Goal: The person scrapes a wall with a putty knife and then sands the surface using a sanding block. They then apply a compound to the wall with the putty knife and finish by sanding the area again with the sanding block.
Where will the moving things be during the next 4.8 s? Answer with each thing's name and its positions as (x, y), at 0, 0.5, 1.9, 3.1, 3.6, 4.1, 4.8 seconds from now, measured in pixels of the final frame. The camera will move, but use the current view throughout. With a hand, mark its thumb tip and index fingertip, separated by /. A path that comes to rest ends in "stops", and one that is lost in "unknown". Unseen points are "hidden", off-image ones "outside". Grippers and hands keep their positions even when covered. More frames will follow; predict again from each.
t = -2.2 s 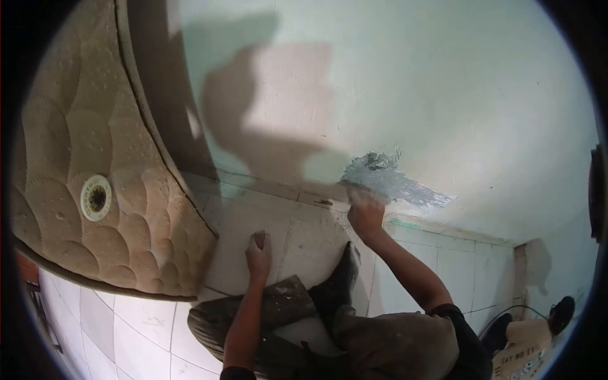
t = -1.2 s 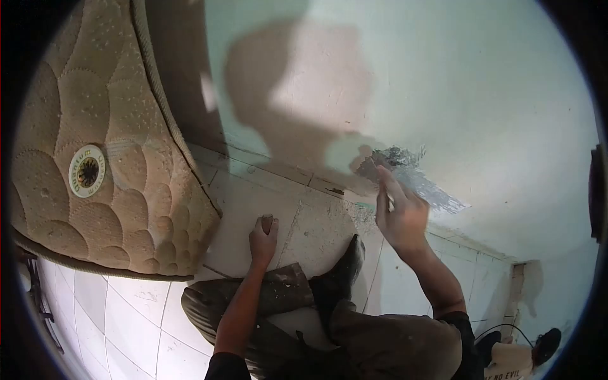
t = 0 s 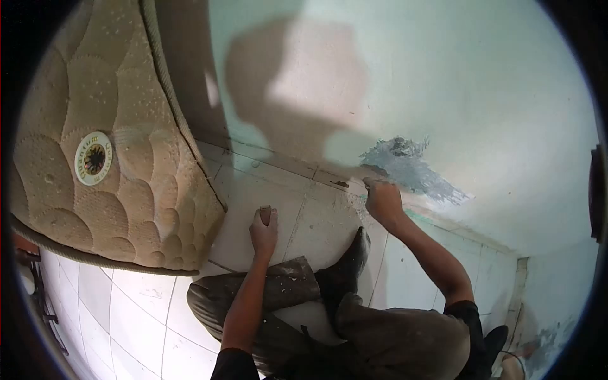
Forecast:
flat rectangular putty knife: (371, 183) (359, 185) (383, 169) (407, 169) (404, 165) (402, 165) (377, 164)
right hand: (372, 189)/(365, 178) (363, 197)/(355, 187) (387, 183)/(376, 161) (404, 167)/(398, 156) (409, 180)/(406, 164) (407, 186)/(399, 156) (374, 177)/(371, 159)

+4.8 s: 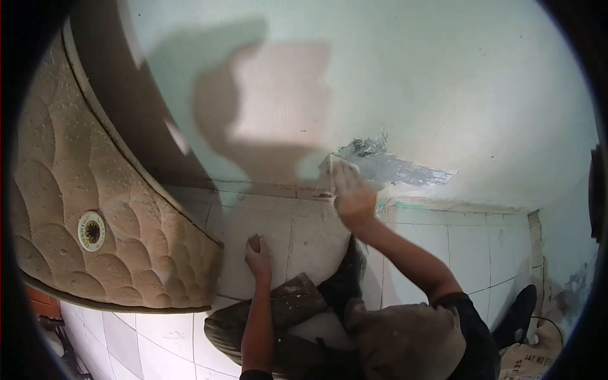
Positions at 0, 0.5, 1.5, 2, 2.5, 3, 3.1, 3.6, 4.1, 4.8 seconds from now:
flat rectangular putty knife: (341, 171) (346, 166) (399, 192) (386, 189) (379, 164) (376, 160) (379, 169) (361, 169) (380, 159) (378, 169)
reddish-brown sanding block: (255, 244) (256, 244) (253, 247) (254, 249) (254, 248) (250, 249) (253, 250) (244, 252) stops
left hand: (259, 236)/(256, 239) (263, 238)/(262, 243) (259, 241)/(258, 245) (260, 242)/(259, 246) (260, 241)/(260, 245) (255, 245)/(254, 245) (257, 244)/(256, 245) (250, 247)/(248, 248) (254, 242)/(253, 245) (251, 247)/(249, 248)
right hand: (342, 184)/(334, 168) (341, 172)/(338, 164) (404, 190)/(401, 183) (385, 183)/(382, 175) (383, 161)/(379, 158) (382, 159)/(379, 156) (381, 165)/(378, 161) (360, 169)/(360, 160) (385, 154)/(386, 148) (376, 162)/(376, 156)

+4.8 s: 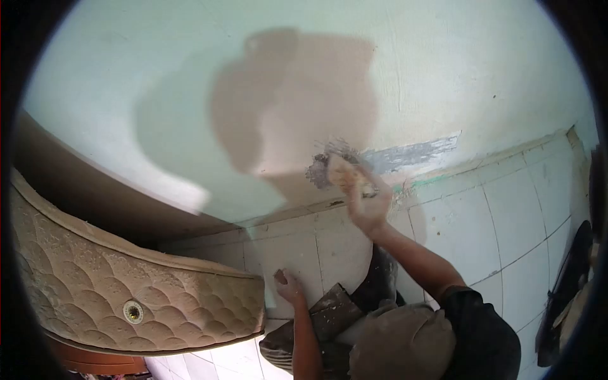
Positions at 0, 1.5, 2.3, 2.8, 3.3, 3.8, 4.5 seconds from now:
flat rectangular putty knife: (350, 177) (348, 175) (309, 160) (275, 143) (317, 167) (337, 183) (307, 235)
reddish-brown sanding block: (280, 277) (282, 275) (282, 276) (283, 274) (284, 273) (312, 277) (312, 277)
left hand: (284, 271)/(284, 271) (288, 269)/(287, 271) (288, 269)/(288, 272) (287, 268)/(285, 270) (290, 266)/(286, 268) (310, 210)/(327, 202) (295, 232)/(291, 238)
right hand: (343, 171)/(344, 162) (346, 168)/(345, 158) (315, 162)/(313, 148) (278, 138)/(266, 125) (315, 160)/(315, 154) (343, 176)/(341, 176) (314, 232)/(310, 233)

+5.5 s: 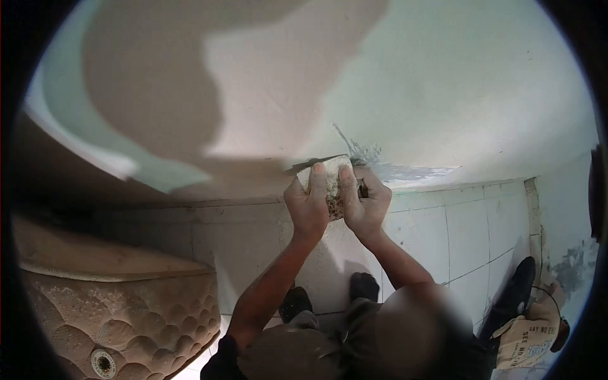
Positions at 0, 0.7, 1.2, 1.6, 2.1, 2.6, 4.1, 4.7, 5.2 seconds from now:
flat rectangular putty knife: (330, 185) (327, 170) (336, 185) (328, 182) (322, 181) (327, 168) (323, 182) (320, 163) (336, 167)
left hand: (321, 168)/(330, 173) (314, 149)/(322, 157) (336, 169)/(332, 170) (325, 170)/(318, 172) (317, 169)/(313, 169) (316, 160)/(324, 163) (321, 173)/(324, 175) (314, 159)/(311, 165) (326, 153)/(327, 154)
right hand: (345, 172)/(343, 175) (348, 156)/(345, 161) (351, 174)/(346, 184) (345, 172)/(342, 182) (335, 172)/(336, 175) (341, 168)/(339, 163) (336, 178)/(334, 179) (342, 164)/(337, 162) (351, 159)/(345, 164)

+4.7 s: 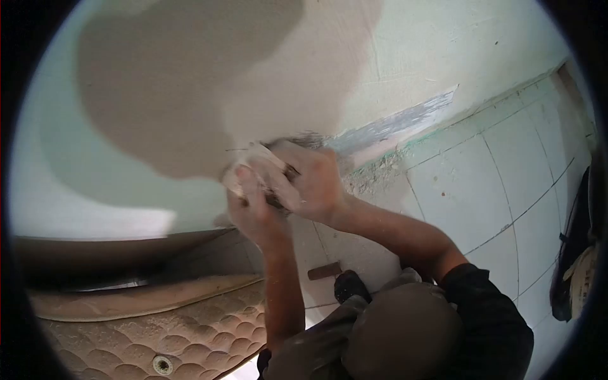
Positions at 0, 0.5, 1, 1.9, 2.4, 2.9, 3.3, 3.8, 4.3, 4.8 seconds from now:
flat rectangular putty knife: (258, 174) (255, 179) (271, 185) (241, 182) (251, 185) (290, 183) (315, 210) (332, 229) (295, 192) (289, 182)
left hand: (251, 173)/(265, 173) (232, 177)/(252, 167) (252, 173)/(261, 170) (226, 173)/(243, 163) (238, 179)/(255, 168) (289, 182)/(287, 173) (307, 201)/(298, 192) (333, 228)/(328, 222) (284, 192)/(288, 187) (274, 178)/(287, 174)
right hand: (267, 170)/(273, 165) (257, 168)/(267, 170) (269, 165)/(275, 165) (246, 163)/(263, 171) (253, 169)/(265, 170) (285, 166)/(297, 166) (310, 205)/(313, 192) (343, 243)/(331, 232) (295, 190)/(298, 185) (293, 167)/(305, 177)

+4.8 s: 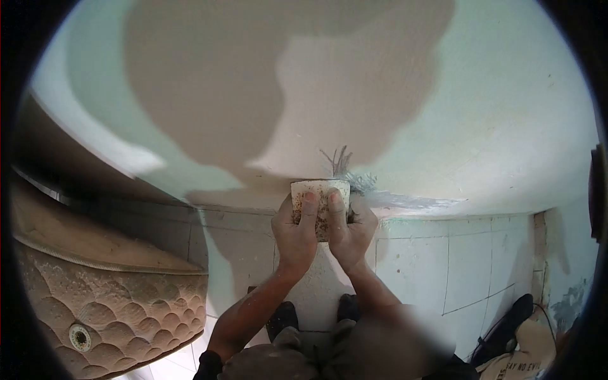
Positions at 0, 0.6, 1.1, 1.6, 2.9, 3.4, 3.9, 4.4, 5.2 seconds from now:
flat rectangular putty knife: (320, 205) (322, 195) (320, 208) (321, 190) (329, 208) (334, 195) (331, 195) (327, 209) (331, 194)
left hand: (313, 195)/(317, 196) (322, 193)/(324, 197) (318, 196)/(320, 200) (323, 183)/(320, 188) (327, 195)/(322, 192) (332, 184)/(332, 192) (325, 196)/(330, 204) (326, 198)/(326, 202) (322, 181)/(323, 185)
right hand: (336, 196)/(333, 209) (340, 190)/(339, 192) (334, 196)/(333, 197) (341, 183)/(340, 191) (346, 193)/(340, 199) (353, 184)/(347, 187) (345, 191)/(339, 196) (346, 191)/(341, 205) (350, 184)/(350, 195)

